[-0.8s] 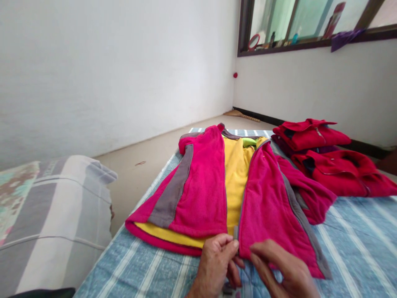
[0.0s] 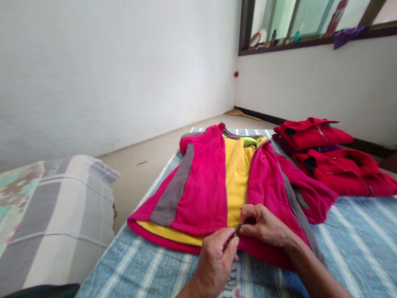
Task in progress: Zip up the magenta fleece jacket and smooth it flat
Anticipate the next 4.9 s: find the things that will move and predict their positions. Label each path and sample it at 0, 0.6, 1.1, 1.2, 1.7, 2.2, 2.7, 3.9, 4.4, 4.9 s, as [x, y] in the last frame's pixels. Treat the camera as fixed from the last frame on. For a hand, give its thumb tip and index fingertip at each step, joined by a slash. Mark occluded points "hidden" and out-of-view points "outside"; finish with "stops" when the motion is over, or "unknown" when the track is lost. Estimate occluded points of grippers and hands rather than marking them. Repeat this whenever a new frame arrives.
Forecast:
left hand: [237, 239]/[242, 242] [237, 247]/[240, 242] [240, 247]/[244, 239] [241, 247]/[244, 238] [243, 239]/[242, 237] [238, 238]/[238, 244] [239, 243]/[237, 244] [220, 243]/[215, 246] [221, 226]/[224, 236] [232, 229]/[225, 247]
right hand: [239, 231]/[242, 231] [237, 244]/[238, 235] [242, 238]/[240, 239] [242, 238]/[241, 239] [241, 236]/[240, 238] [237, 233]/[238, 239] [238, 244]/[236, 241] [237, 251]/[238, 255] [237, 246]/[236, 250] [236, 243]/[237, 245]

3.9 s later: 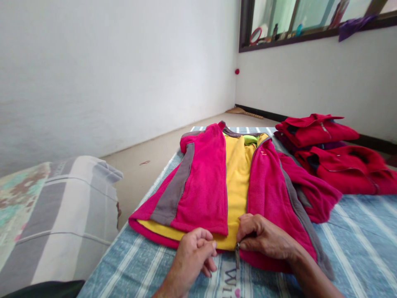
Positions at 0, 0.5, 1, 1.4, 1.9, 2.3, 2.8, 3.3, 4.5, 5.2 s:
left hand: [220, 242]/[216, 245] [221, 225]/[224, 235] [232, 228]/[225, 246] [234, 230]/[230, 258] [233, 233]/[231, 258] [236, 231]/[235, 257] [236, 229]/[236, 254] [235, 231]/[235, 256] [234, 231]/[235, 253] [236, 234]/[234, 255]
right hand: [237, 251]/[239, 255] [237, 246]/[237, 250] [237, 243]/[238, 245] [237, 239]/[240, 246] [238, 239]/[239, 244] [238, 235]/[239, 241] [236, 235]/[238, 240] [237, 241]/[236, 244] [236, 234]/[236, 238] [237, 234]/[238, 242]

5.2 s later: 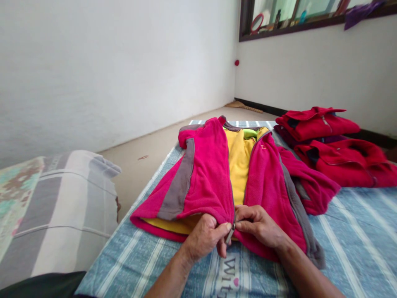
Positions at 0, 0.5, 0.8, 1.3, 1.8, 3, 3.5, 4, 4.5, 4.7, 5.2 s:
left hand: [233, 226]/[232, 247] [232, 225]/[232, 245] [234, 220]/[234, 236] [233, 225]/[233, 243] [231, 227]/[229, 244] [231, 233]/[225, 250] [231, 237]/[221, 250] [230, 240]/[218, 254] [234, 236]/[228, 258] [234, 236]/[229, 260] [234, 237]/[224, 259]
right hand: [235, 226]/[235, 234] [236, 222]/[237, 228] [237, 220]/[238, 226] [235, 222]/[237, 228] [238, 239]/[232, 225] [240, 233]/[235, 238] [240, 239]/[230, 241] [238, 241]/[231, 245] [243, 241]/[233, 243] [241, 244]/[232, 242] [240, 238]/[233, 243]

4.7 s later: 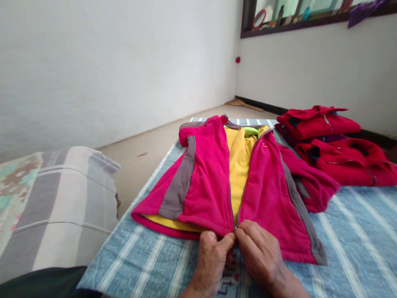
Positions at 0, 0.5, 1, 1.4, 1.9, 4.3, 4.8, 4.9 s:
magenta fleece jacket with yellow lining: [238, 175] [238, 176] [238, 175] [239, 175] [239, 175] [233, 170] [231, 172] [231, 172]
left hand: [235, 232]/[229, 256] [235, 233]/[225, 254] [231, 234]/[221, 251] [235, 230]/[228, 251] [234, 230]/[226, 253] unknown
right hand: [242, 240]/[233, 238] [241, 235]/[234, 239] [239, 229]/[234, 235] [240, 231]/[234, 237] [240, 237]/[234, 241] [236, 129]/[235, 130] [232, 144]/[233, 144] [236, 143]/[237, 144]

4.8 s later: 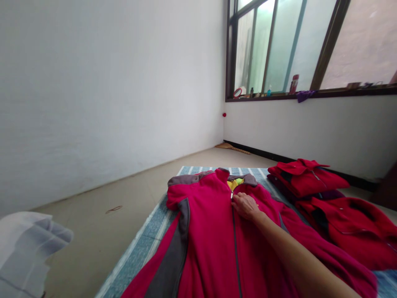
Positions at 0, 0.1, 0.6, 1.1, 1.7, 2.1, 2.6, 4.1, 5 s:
magenta fleece jacket with yellow lining: [236, 246] [236, 246] [236, 246] [236, 245] [234, 243] [228, 243] [225, 247] [228, 264] [230, 268]
right hand: [233, 202]/[235, 202] [238, 202]/[239, 203] [272, 205]/[272, 204] [271, 211]/[274, 215] [272, 215]/[273, 212] [275, 210]/[273, 206] [271, 214]/[274, 205] [304, 295]/[303, 291] [304, 297]/[301, 288]

